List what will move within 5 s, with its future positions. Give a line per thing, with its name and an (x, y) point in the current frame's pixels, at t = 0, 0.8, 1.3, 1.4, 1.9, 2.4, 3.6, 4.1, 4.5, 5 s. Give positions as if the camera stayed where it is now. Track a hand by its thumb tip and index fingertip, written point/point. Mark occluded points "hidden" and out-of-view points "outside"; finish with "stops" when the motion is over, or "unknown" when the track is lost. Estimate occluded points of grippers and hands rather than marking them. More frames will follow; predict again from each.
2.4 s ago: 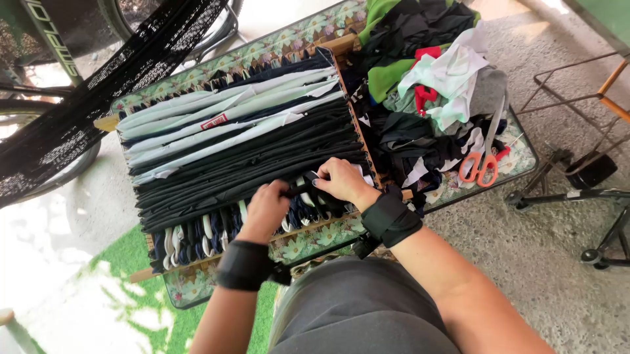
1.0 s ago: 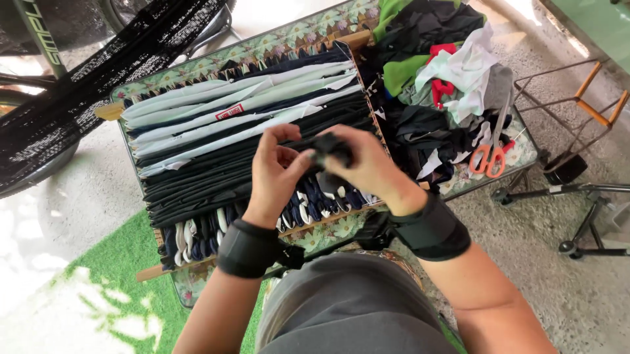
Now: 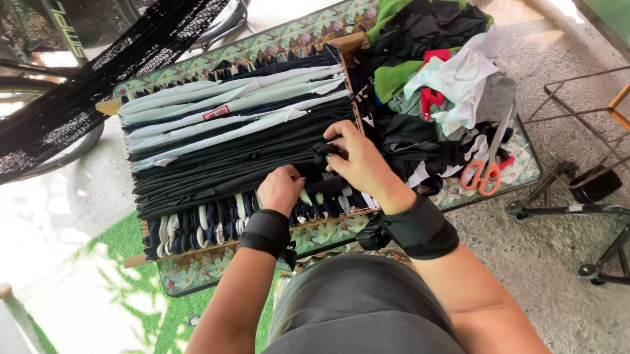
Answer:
black fabric strip: (324, 153) (312, 171) (302, 178) (300, 173) (273, 192) (238, 205) (366, 129) (344, 150) (300, 158) (290, 173)
left hand: (302, 178)/(297, 177) (304, 182)/(295, 183) (298, 186)/(304, 177) (300, 184)/(304, 172) (230, 202)/(236, 198) (158, 226)/(166, 222) (304, 171)/(309, 168) (308, 170)/(303, 170) (298, 171)/(298, 178) (297, 182)/(297, 171)
right hand: (331, 157)/(328, 138) (316, 177)/(315, 167) (312, 181)/(309, 175) (304, 182)/(306, 177) (321, 171)/(325, 168) (322, 171)/(321, 167) (338, 129)/(344, 110) (346, 158)/(350, 139) (301, 165)/(305, 159) (300, 189)/(295, 181)

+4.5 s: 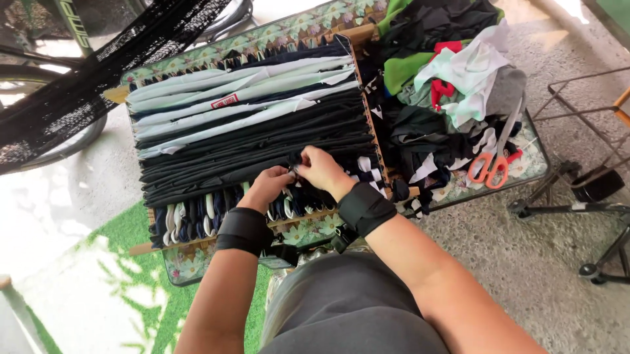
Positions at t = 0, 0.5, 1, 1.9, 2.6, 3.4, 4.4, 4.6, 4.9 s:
black fabric strip: (296, 160) (286, 175) (245, 194) (204, 189) (337, 149) (290, 173) (240, 177) (216, 195) (215, 195)
left hand: (294, 173)/(294, 180) (292, 184)/(293, 173) (197, 204)/(201, 204) (179, 191)/(191, 184) (304, 174)/(293, 171) (286, 182)/(290, 168) (183, 183)/(184, 174) (140, 209)/(142, 206) (146, 207)/(146, 204)
right hand: (297, 167)/(301, 161) (296, 191)/(291, 183) (311, 171)/(320, 174) (208, 207)/(208, 170) (343, 153)/(356, 136) (300, 182)/(299, 175) (305, 170)/(306, 168) (302, 169)/(304, 166) (310, 172)/(311, 173)

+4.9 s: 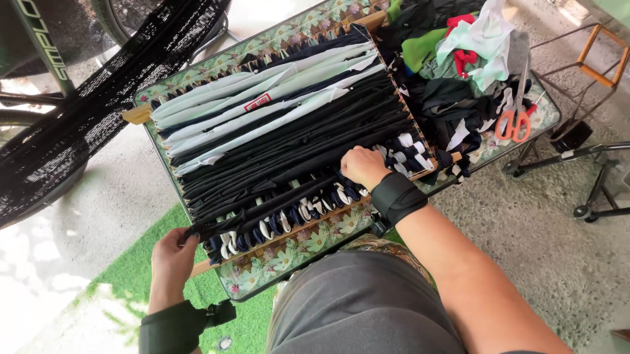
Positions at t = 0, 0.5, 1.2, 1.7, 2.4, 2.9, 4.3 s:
black fabric strip: (261, 209) (308, 134) (366, 130) (323, 173) (319, 165) (264, 201) (357, 136)
left hand: (195, 235)/(190, 232) (279, 144)/(276, 130) (334, 168)/(322, 164) (324, 180)/(327, 172) (324, 170)/(318, 159) (197, 222)/(201, 216) (336, 167)/(325, 166)
right hand: (347, 169)/(346, 170) (303, 167)/(299, 153) (380, 130)/(373, 121) (330, 169)/(335, 162) (328, 166)/(336, 170) (331, 160)/(329, 160) (366, 150)/(368, 134)

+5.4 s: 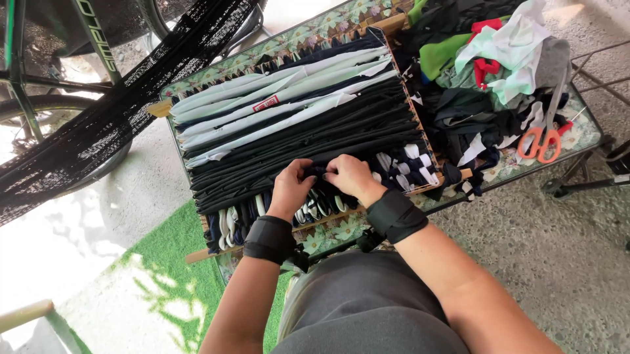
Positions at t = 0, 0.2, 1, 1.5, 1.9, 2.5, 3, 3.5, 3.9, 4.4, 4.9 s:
black fabric strip: (314, 171) (294, 177) (248, 186) (326, 123) (320, 158) (310, 176) (260, 195) (252, 195) (306, 122) (350, 120) (351, 130)
left hand: (313, 178)/(310, 163) (267, 184)/(269, 172) (207, 194)/(204, 179) (318, 173)/(315, 174) (321, 176)/(314, 172) (309, 184)/(309, 171) (210, 210)/(213, 205) (207, 206)/(216, 204) (302, 157)/(310, 163) (310, 169)/(305, 167) (306, 173)/(302, 173)
right hand: (325, 177)/(329, 175) (330, 178)/(332, 174) (286, 185)/(284, 158) (333, 140)/(329, 141) (331, 165)/(327, 162) (314, 188)/(309, 181) (318, 170)/(320, 169) (303, 175)/(303, 163) (308, 143)/(301, 136) (358, 134)/(353, 112) (357, 138)/(351, 123)

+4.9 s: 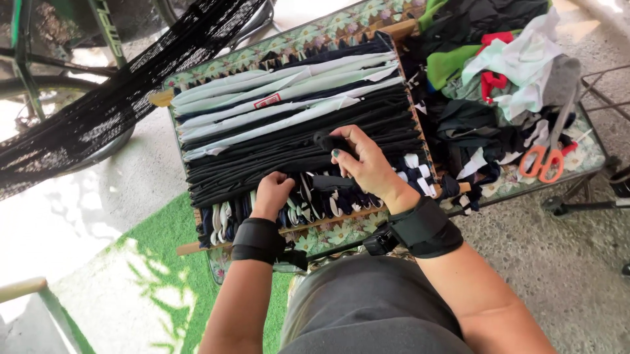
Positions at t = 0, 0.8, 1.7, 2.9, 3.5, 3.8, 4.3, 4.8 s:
black fabric strip: (330, 146) (285, 144) (290, 168) (265, 189) (235, 199) (246, 180) (313, 138) (292, 171)
left hand: (291, 180)/(288, 179) (296, 175)/(297, 170) (291, 177)/(293, 181) (236, 192)/(238, 184) (183, 206)/(184, 198) (231, 176)/(226, 163) (291, 181)/(289, 181) (293, 183)/(293, 183)
right hand: (336, 154)/(331, 139) (291, 155)/(283, 144) (295, 175)/(301, 169) (295, 183)/(298, 181) (304, 182)/(304, 181) (246, 196)/(242, 170) (310, 152)/(311, 133) (297, 174)/(302, 169)

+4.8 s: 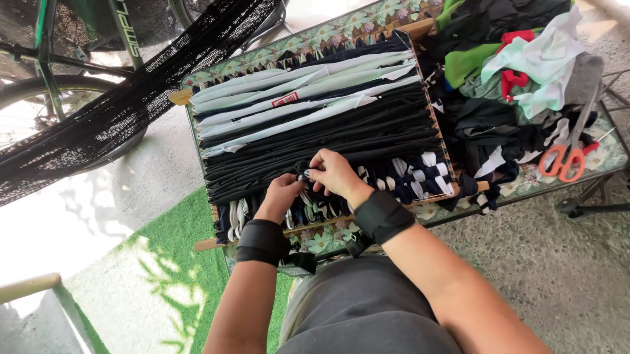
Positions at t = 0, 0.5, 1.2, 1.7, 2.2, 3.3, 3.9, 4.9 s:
black fabric strip: (304, 170) (291, 184) (258, 202) (286, 140) (297, 153) (261, 194) (259, 181) (282, 165)
left hand: (304, 183)/(304, 183) (292, 187)/(289, 175) (214, 210)/(219, 211) (282, 168)/(291, 173) (302, 172)/(295, 174) (227, 197)/(235, 199) (238, 185)/(248, 179) (294, 177)/(292, 178)
right hand: (309, 173)/(314, 169) (299, 183)/(300, 180) (306, 186)/(306, 186) (281, 160)/(278, 154) (307, 162)/(308, 152) (299, 177)/(303, 176) (262, 191)/(260, 167) (291, 166)/(293, 162)

